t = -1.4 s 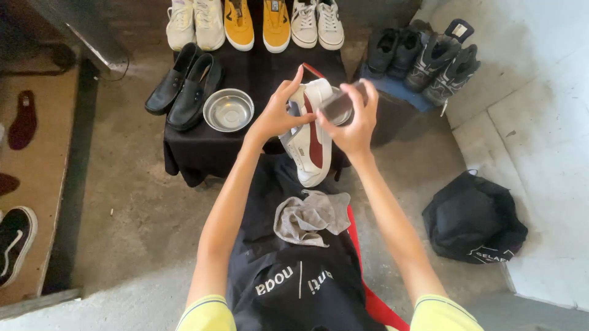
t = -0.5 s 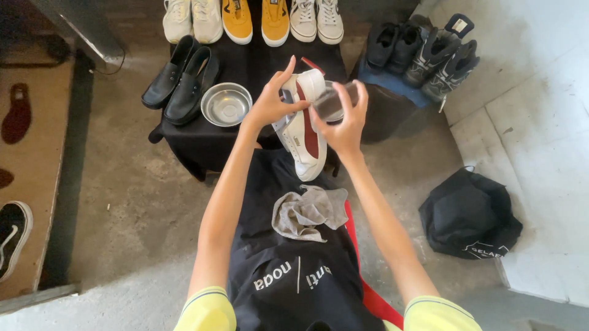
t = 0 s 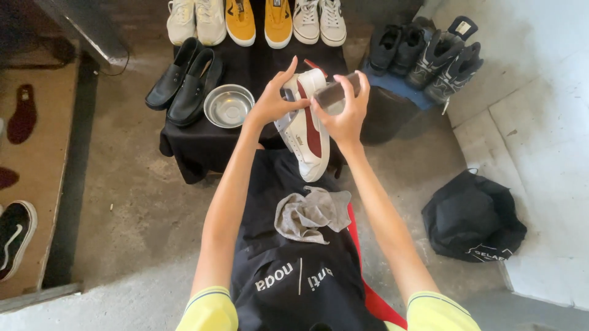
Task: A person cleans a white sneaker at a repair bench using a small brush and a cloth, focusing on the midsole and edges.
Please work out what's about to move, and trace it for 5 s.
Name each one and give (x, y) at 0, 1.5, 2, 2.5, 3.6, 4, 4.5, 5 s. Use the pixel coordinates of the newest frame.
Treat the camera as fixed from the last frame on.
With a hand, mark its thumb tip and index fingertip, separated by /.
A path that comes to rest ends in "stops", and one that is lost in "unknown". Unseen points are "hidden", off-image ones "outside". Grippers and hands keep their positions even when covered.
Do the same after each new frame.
dark shoe brush: (335, 92) (331, 135) (337, 81) (337, 81) (340, 125) (343, 86) (336, 88) (335, 107)
left hand: (310, 102)/(295, 55) (301, 97)/(288, 52) (310, 100)/(300, 54) (311, 102)/(300, 55) (315, 109)/(302, 62) (317, 110)/(305, 64) (313, 110)/(299, 67) (309, 110)/(294, 67)
right hand: (313, 97)/(334, 77) (312, 146)/(326, 124) (315, 89)/(334, 68) (315, 88)/(334, 69) (317, 127)/(339, 113) (319, 88)/(343, 72) (314, 92)/(336, 75) (315, 109)/(338, 96)

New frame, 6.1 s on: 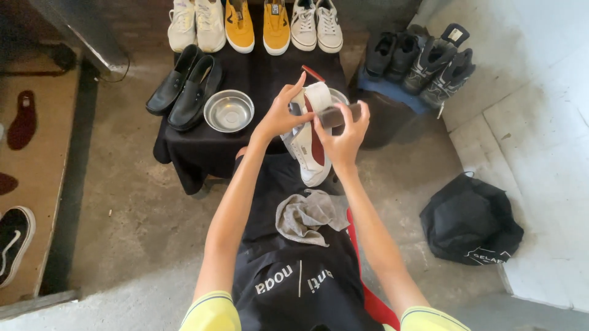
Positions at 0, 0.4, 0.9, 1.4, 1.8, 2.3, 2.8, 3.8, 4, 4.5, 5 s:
white sneaker with red stripe: (309, 135) (312, 135) (309, 134) (317, 137) stops
dark shoe brush: (339, 116) (340, 81) (339, 126) (331, 76) (335, 81) (334, 83) (341, 85) (334, 84) (339, 90) (334, 80) (338, 88)
left hand: (315, 117)/(304, 73) (321, 117)/(309, 73) (315, 115)/(302, 71) (324, 123)/(315, 75) (326, 125)/(316, 76) (329, 131)/(318, 79) (329, 135)/(320, 80) (329, 134)/(318, 81) stops
right hand: (315, 117)/(336, 106) (316, 81)/(339, 69) (317, 129)/(336, 115) (320, 84)/(320, 69) (327, 98)/(322, 74) (329, 99)/(316, 76) (336, 107)/(322, 72) (332, 106)/(321, 64) (336, 116)/(318, 77) (329, 101)/(323, 66) (336, 113)/(319, 75)

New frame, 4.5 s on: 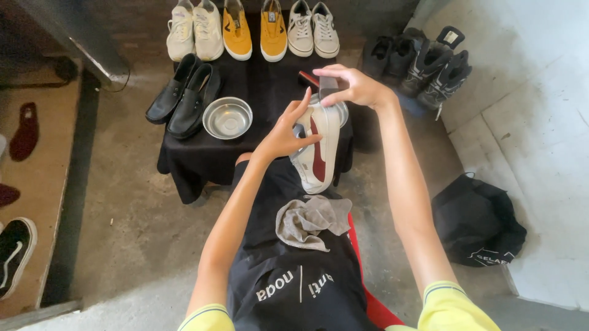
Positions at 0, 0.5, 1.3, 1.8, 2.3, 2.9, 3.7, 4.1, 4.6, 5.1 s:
dark shoe brush: (329, 87) (332, 95) (336, 88) (334, 91) (339, 101) (339, 86) (330, 90) (328, 90) (332, 93) (327, 87)
right hand: (323, 108)/(317, 74) (331, 120)/(313, 83) (329, 108)/(322, 76) (328, 117)/(322, 78) (317, 115)/(339, 80) (321, 104)/(335, 70) (323, 112)/(319, 77) (323, 111)/(314, 77) (326, 112)/(312, 83) (322, 102)/(317, 75)

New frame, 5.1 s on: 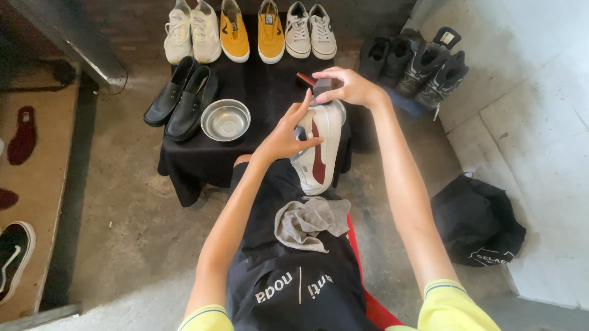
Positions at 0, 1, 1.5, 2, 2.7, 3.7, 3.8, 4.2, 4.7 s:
white sneaker with red stripe: (318, 148) (310, 145) (305, 142) (307, 142) (305, 141) (301, 138) (303, 137) stops
dark shoe brush: (325, 88) (325, 95) (331, 143) (328, 131) (330, 149) (339, 151) (347, 118) (333, 107) (332, 102)
left hand: (323, 142)/(310, 89) (316, 134)/(302, 85) (310, 125)/(292, 80) (312, 124)/(297, 80) (312, 123)/(298, 79) (302, 116)/(284, 76) stops
right hand: (320, 104)/(315, 77) (313, 127)/(315, 72) (324, 161)/(317, 132) (333, 151)/(314, 117) (337, 166)/(314, 137) (340, 171)/(327, 140) (342, 142)/(344, 99) (321, 118)/(338, 92) (317, 105)/(339, 92)

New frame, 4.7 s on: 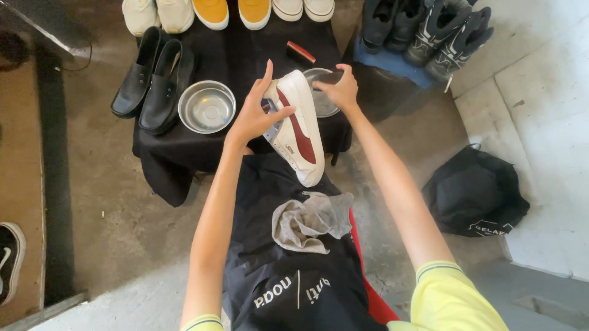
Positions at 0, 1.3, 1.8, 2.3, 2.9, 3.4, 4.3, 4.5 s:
white sneaker with red stripe: (295, 129) (297, 133) (298, 133) (300, 133) (306, 138) stops
dark shoe brush: (329, 80) (328, 90) (333, 87) (333, 86) (334, 93) (331, 85) (329, 134) (324, 115)
left hand: (295, 109)/(269, 63) (294, 113)/(271, 66) (297, 113)/(274, 65) (302, 115)/(279, 64) (312, 114)/(297, 64) (314, 115)/(302, 63) (310, 115)/(294, 65) (309, 114)/(296, 63)
right hand: (312, 84)/(337, 67) (307, 99)/(330, 75) (313, 93)/(339, 71) (314, 95)/(337, 74) (334, 121)/(323, 73) (327, 115)/(324, 64) (333, 157)/(306, 123) (326, 139)/(311, 98)

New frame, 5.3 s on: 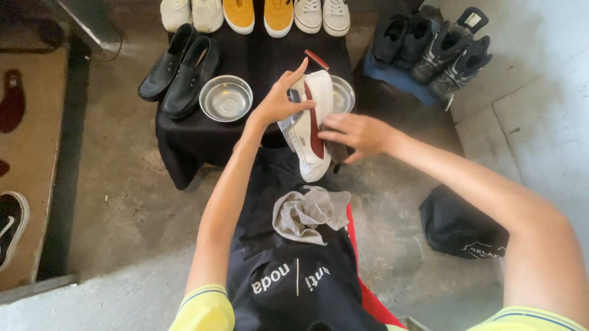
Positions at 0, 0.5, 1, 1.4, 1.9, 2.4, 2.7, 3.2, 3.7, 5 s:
dark shoe brush: (335, 145) (334, 120) (337, 109) (336, 117) (335, 164) (336, 157) (331, 158) (336, 144) (339, 100) (338, 68)
right hand: (342, 166)/(320, 134) (338, 144)/(318, 108) (331, 133)/(334, 88) (327, 140)/(334, 96) (334, 182)/(322, 150) (334, 175)/(326, 142) (328, 178)/(322, 143) (339, 165)/(321, 129) (333, 126)/(333, 78) (324, 85)/(337, 40)

